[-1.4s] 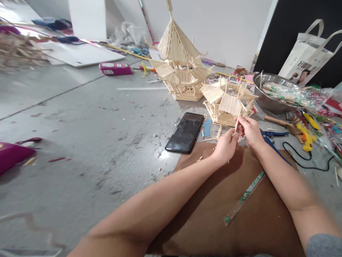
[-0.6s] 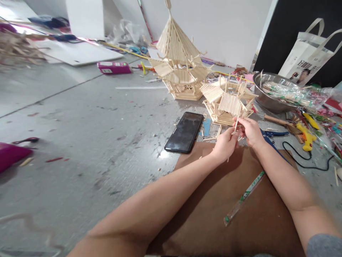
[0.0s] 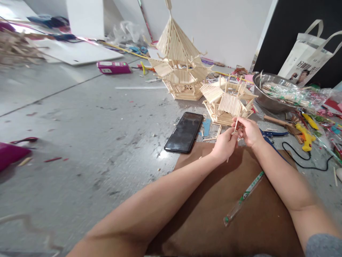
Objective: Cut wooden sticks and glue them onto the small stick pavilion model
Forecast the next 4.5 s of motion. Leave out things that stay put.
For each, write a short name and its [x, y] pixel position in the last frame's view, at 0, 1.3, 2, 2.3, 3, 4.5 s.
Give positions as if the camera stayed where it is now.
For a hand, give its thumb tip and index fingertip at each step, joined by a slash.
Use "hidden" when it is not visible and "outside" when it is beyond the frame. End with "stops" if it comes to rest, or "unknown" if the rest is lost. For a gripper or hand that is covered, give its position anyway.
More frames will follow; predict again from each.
blue pipe cutter: [271, 138] [271, 138] [269, 139] [271, 135] [299, 114] [295, 127]
long wooden stick: [235, 131] [229, 137] [241, 125] [244, 128] [251, 125] [248, 129]
long wooden stick: hidden [233, 146] [242, 139] [244, 136] [248, 123] hidden
left hand: [239, 133]/[240, 136] [237, 121]/[230, 133] [242, 125]/[241, 136] [246, 130]/[243, 142] [247, 131]/[244, 142] [252, 139]/[249, 150]
right hand: [238, 118]/[234, 121] [237, 123]/[230, 123] [267, 147]/[274, 147] [271, 140]/[274, 141] [291, 128]/[293, 131] [287, 140]/[271, 126]

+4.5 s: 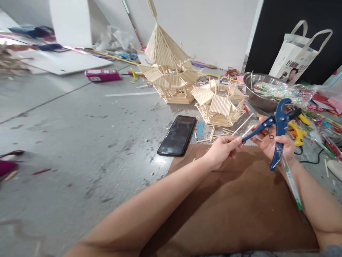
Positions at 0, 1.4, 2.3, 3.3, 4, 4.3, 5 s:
blue pipe cutter: [280, 123] [249, 138] [246, 142] [255, 148] [254, 149] [255, 148] [267, 139]
long wooden stick: [239, 128] [237, 131] [239, 134] [236, 142] [236, 142] [236, 141] [231, 142]
left hand: [243, 137]/[241, 148] [240, 132]/[237, 142] [238, 137]/[238, 147] [232, 146]/[234, 147] [227, 151]/[235, 144] [227, 149]/[233, 145] [228, 144]/[225, 147]
right hand: [275, 136]/[260, 124] [250, 151]/[248, 141] [248, 154]/[246, 146] [252, 155]/[257, 159] [251, 155]/[257, 161] [251, 154]/[256, 161] [249, 133]/[253, 129]

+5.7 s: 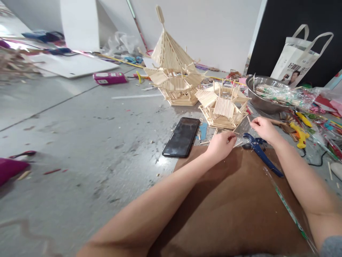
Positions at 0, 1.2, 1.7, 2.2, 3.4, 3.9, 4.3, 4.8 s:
blue pipe cutter: [258, 147] [258, 147] [258, 147] [258, 147] [258, 147] [258, 146] [258, 145] [273, 124]
short wooden stick piece: [249, 120] [235, 115] [234, 115] [234, 116] [244, 127] stops
left hand: [235, 139]/[237, 140] [237, 120]/[235, 125] [235, 119]/[234, 123] [235, 119]/[235, 123] [245, 132]/[242, 136] stops
right hand: [250, 124]/[251, 126] [235, 117]/[236, 121] [234, 116]/[235, 120] [233, 115]/[234, 119] [243, 129]/[242, 130] [256, 152]/[265, 151] [260, 153]/[262, 151] [270, 132]/[271, 126]

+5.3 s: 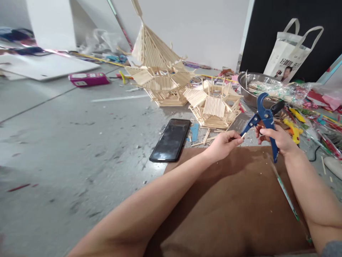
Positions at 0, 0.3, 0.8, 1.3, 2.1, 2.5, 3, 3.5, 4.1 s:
blue pipe cutter: [266, 120] [260, 124] [260, 124] [260, 125] [244, 129] stops
short wooden stick piece: [243, 136] [248, 140] [231, 132] [235, 134] [233, 126] [232, 128] [232, 128] [233, 128] [236, 130]
left hand: [243, 141]/[240, 145] [249, 145]/[248, 147] [242, 134]/[237, 134] [243, 136]/[241, 137] [233, 132]/[236, 135] [233, 133]/[235, 139] [234, 133]/[230, 142] [233, 134]/[233, 141] [234, 133]/[234, 140]
right hand: [261, 131]/[258, 128] [254, 137]/[247, 127] [245, 135]/[246, 133] [244, 135]/[246, 133] [248, 140]/[245, 126] [248, 141]/[245, 129] [248, 141]/[245, 129] [248, 142]/[246, 134] [247, 139]/[249, 136]

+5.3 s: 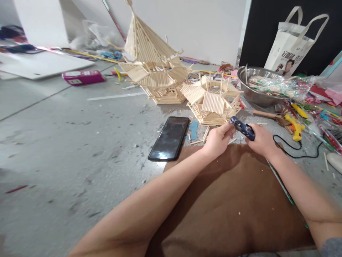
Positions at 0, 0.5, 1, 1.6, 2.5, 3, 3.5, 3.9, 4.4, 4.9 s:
blue pipe cutter: [244, 128] [244, 128] [244, 128] [251, 123] [247, 128] [248, 128] [248, 128] [248, 128] [248, 128] [258, 118]
short wooden stick piece: [231, 126] [232, 127] [233, 127] [231, 123] [226, 112] [226, 112] [226, 112] [226, 112] [227, 114] [235, 125]
left hand: [232, 132]/[235, 134] [232, 131]/[236, 132] [233, 131]/[237, 132] [233, 125]/[235, 128] [227, 113]/[227, 119] [227, 115]/[224, 119] [228, 115]/[224, 119] [227, 114]/[225, 118] [227, 116]/[225, 118] [235, 132]/[235, 133]
right hand: [247, 137]/[246, 128] [248, 137]/[246, 129] [248, 138]/[248, 133] [253, 130]/[257, 124] [247, 134]/[255, 126] [247, 134]/[255, 126] [247, 134]/[255, 126] [247, 134]/[255, 126] [247, 134]/[255, 126] [256, 126]/[257, 121]

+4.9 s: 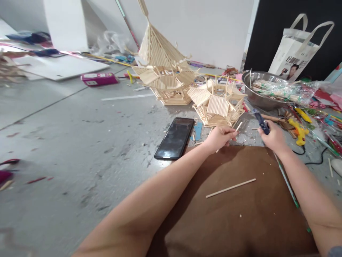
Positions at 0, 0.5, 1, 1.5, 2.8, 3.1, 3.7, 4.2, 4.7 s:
blue pipe cutter: [261, 121] [260, 126] [250, 129] [248, 131] [252, 126] [254, 128] [251, 131] stops
short wooden stick piece: [238, 127] [244, 139] [239, 128] [238, 127] [240, 130] [232, 120] [230, 115] stops
left hand: [238, 134]/[239, 136] [244, 144]/[247, 143] [238, 132]/[240, 132] [237, 133]/[241, 131] [239, 133]/[240, 134] [235, 127]/[235, 125] [230, 116]/[230, 121] stops
right hand: [259, 129]/[260, 124] [249, 134]/[248, 133] [253, 137]/[251, 126] [253, 139]/[251, 128] [253, 135]/[257, 132] [256, 134]/[261, 129] [254, 138]/[258, 132] stops

